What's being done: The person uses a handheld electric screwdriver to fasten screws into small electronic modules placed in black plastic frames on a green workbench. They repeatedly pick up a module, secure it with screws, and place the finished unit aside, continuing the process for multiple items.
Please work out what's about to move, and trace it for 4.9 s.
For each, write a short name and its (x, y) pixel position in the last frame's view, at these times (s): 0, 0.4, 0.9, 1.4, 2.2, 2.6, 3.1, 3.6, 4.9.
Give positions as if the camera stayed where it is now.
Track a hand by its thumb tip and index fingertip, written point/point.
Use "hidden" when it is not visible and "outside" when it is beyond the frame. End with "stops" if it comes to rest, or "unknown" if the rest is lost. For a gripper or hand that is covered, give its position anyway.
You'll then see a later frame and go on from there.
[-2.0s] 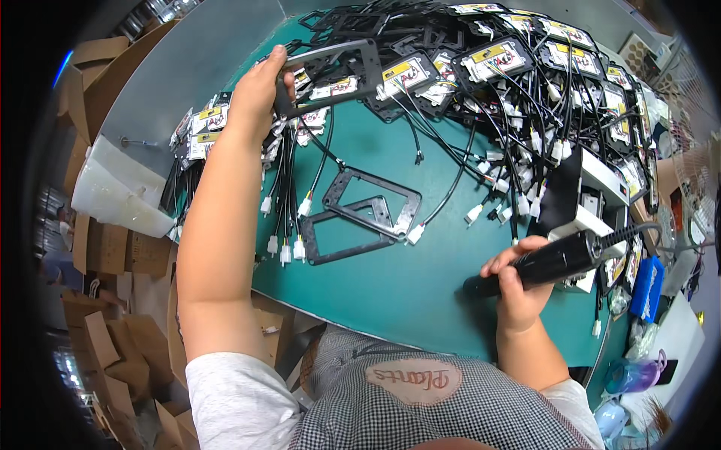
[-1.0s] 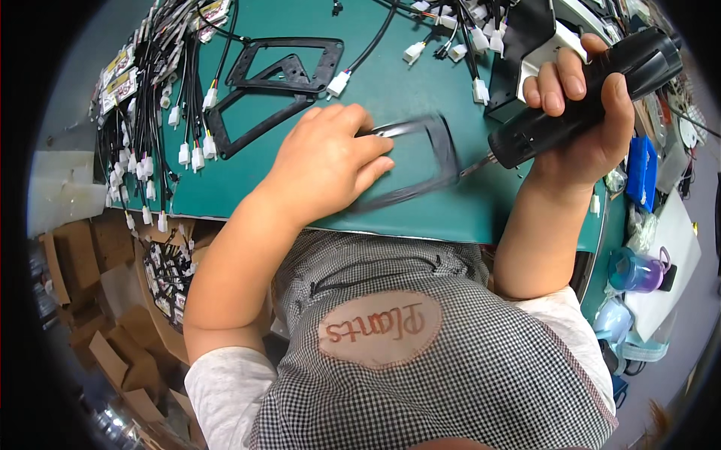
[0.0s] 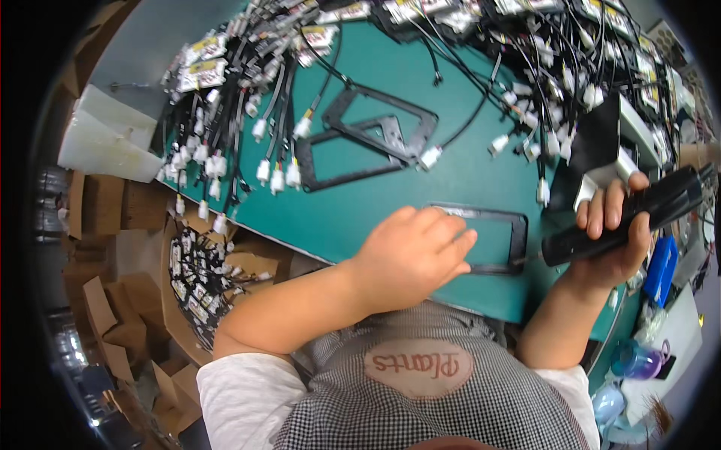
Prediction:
black electric screwdriver: (623, 217) (614, 206) (612, 201) (612, 204) (644, 257) (653, 297) (655, 296) (672, 302) (638, 261)
black plastic frame: (475, 240) (476, 239) (476, 239) (476, 239) (476, 239) (476, 239) (485, 234) (504, 254) (504, 256)
white electronic module with cables: hidden hidden (295, 10) outside (378, 180) (471, 232) (480, 230) (497, 249) (499, 252)
left hand: (454, 263)/(468, 233) (283, 69)/(272, 42) (264, 28)/(295, 9) unknown
right hand: (649, 223)/(635, 169) (630, 215)/(617, 171) (614, 212)/(606, 175) (624, 210)/(614, 168) (663, 264)/(664, 213) (674, 312)/(683, 261) (679, 308)/(688, 260) (683, 345)/(699, 279) (593, 269)/(607, 213)

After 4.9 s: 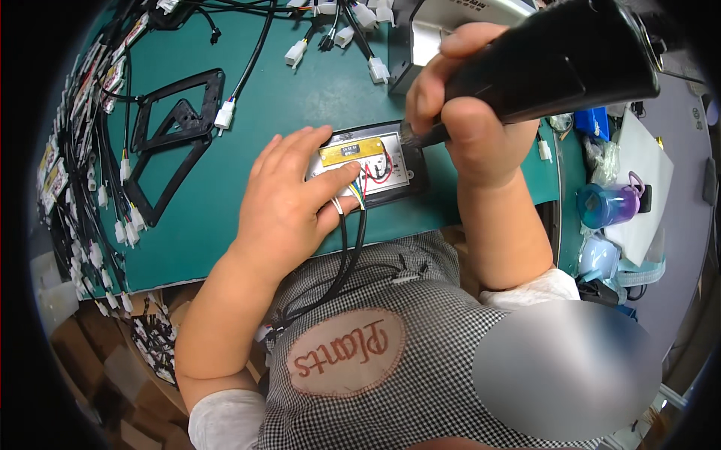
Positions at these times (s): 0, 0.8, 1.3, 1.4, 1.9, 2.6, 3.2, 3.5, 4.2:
black electric screwdriver: (541, 73) (605, 68) (560, 164) (564, 167) (589, 213) (581, 223) (565, 202) (544, 164) (536, 160)
black plastic frame: (367, 165) (367, 166) (368, 163) (366, 166) (352, 169) stops
left hand: (344, 203)/(352, 168) (339, 204)/(347, 166) (335, 196)/(350, 164) (320, 200)/(342, 169) (392, 208)/(396, 202) (380, 195)/(394, 216) (321, 191)/(332, 162) (304, 199)/(315, 170) (316, 201)/(318, 172)
right hand: (458, 116)/(447, 34) (673, 71)/(614, 14) (632, 228)/(592, 110) (644, 234)/(609, 118) (667, 304)/(671, 180) (664, 317)/(673, 198) (623, 274)/(603, 155) (582, 214)/(538, 104) (520, 217)/(498, 102)

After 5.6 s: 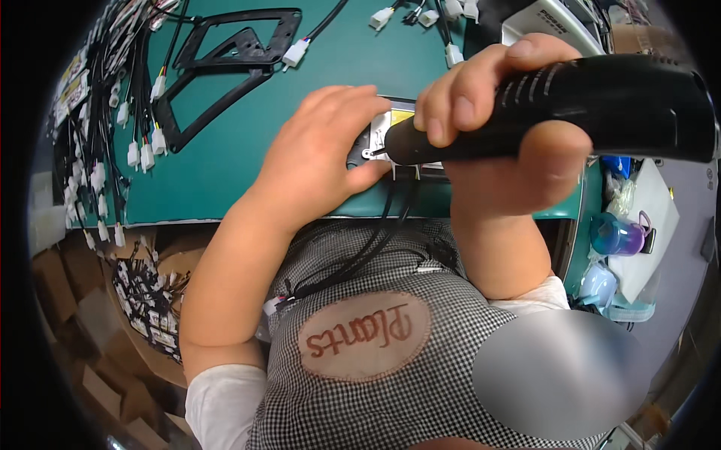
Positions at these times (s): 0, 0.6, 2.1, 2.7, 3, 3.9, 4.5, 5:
black electric screwdriver: (546, 109) (520, 103) (624, 91) (587, 87) (555, 71) (513, 51) (535, 58) (563, 71)
black plastic frame: hidden hidden hidden hidden hidden outside hidden (322, 117)
left hand: (374, 162)/(383, 105) (378, 162)/(386, 112) (597, 61)/(571, 9) outside (144, 31)/(122, 23) unknown
right hand: (612, 186)/(527, 46) (454, 147)/(455, 46) (660, 148)/(603, 66) (639, 131)/(578, 62) (590, 106)/(524, 54) (533, 84)/(474, 56) (560, 92)/(495, 51) (619, 98)/(547, 31)

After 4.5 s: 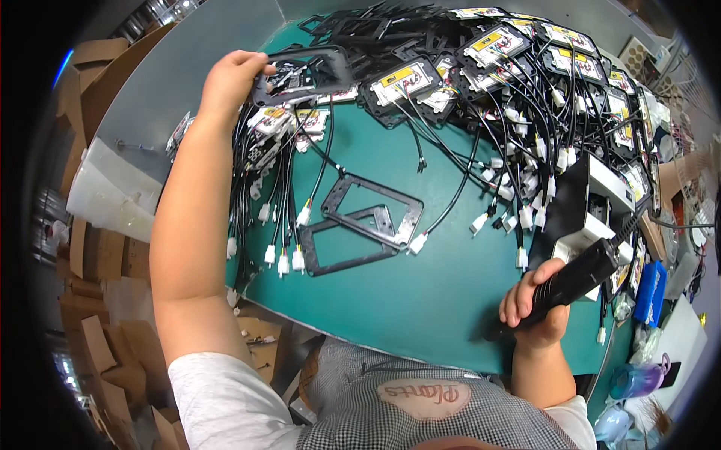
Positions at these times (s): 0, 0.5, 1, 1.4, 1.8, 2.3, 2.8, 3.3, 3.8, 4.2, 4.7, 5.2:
black electric screwdriver: (560, 288) (574, 297) (584, 301) (605, 300) (607, 297) (600, 290) (591, 280) (592, 287) (594, 291) (597, 292) stops
black plastic frame: (302, 75) (428, 293) (450, 319) (464, 326) (471, 318) stops
left hand: (267, 54)/(271, 61) (405, 252)/(397, 251) (420, 345)/(444, 317) (444, 351)/(463, 323) (453, 339)/(464, 308) (453, 332)/(459, 302) (454, 336)/(458, 304) (452, 339)/(458, 305) (451, 339)/(457, 303) (450, 339)/(457, 304) (449, 332)/(454, 303) (443, 340)/(454, 306)
right hand: (563, 317)/(541, 276) (605, 313)/(574, 266) (630, 313)/(602, 263) (641, 316)/(620, 269) (621, 317)/(599, 274) (610, 305)/(591, 266) (603, 289)/(585, 255) (600, 301)/(582, 262) (601, 308)/(583, 265) (603, 309)/(585, 266) (599, 312)/(582, 267) (601, 315)/(586, 267)

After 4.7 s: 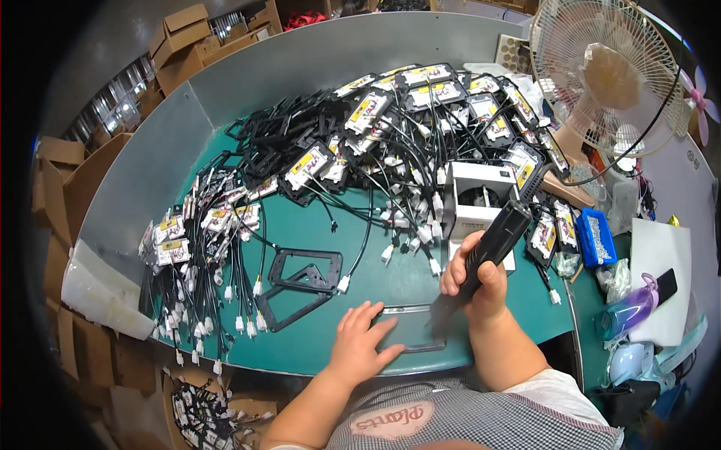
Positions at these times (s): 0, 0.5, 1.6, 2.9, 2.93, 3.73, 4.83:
black electric screwdriver: (487, 254) (489, 254) (481, 275) (473, 278) (472, 277) (474, 274) (486, 263)
left hand: (400, 347)/(392, 322) (395, 355)/(392, 324) (390, 356)/(387, 304) (308, 295)/(303, 277) (302, 291)/(296, 273) (323, 196)/(306, 179) (167, 196)/(150, 180)
right hand: (491, 269)/(467, 245) (494, 270)/(470, 244) (530, 280)/(479, 240) (509, 287)/(476, 248) (507, 287)/(475, 249) (498, 284)/(477, 254) (482, 297)/(459, 263)

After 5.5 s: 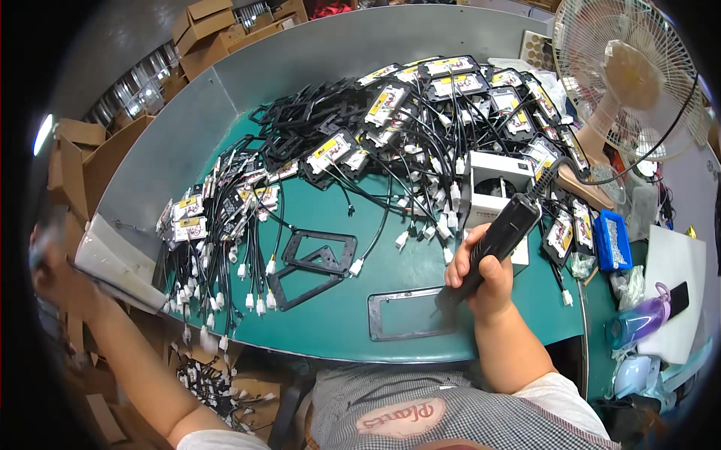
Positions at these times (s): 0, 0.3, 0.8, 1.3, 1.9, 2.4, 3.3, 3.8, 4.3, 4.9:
black electric screwdriver: (493, 245) (494, 249) (500, 246) (523, 250) (519, 248) (518, 249) (574, 249) (551, 233) (510, 274) (493, 279)
black plastic frame: (412, 314) (412, 314) (412, 314) (412, 314) (424, 310) (425, 310) (433, 311) stops
white electronic module with cables: (47, 250) (68, 286) (173, 312) (406, 313) (423, 311) (422, 310) (431, 311) stops
right hand: (492, 265)/(471, 237) (498, 257)/(477, 233) (516, 246)/(490, 224) (570, 236)/(531, 213) (568, 222)/(523, 204) (564, 222)/(521, 204) (594, 262)/(581, 214) (555, 240)/(538, 206) (512, 289)/(502, 246) (448, 312)/(463, 266)

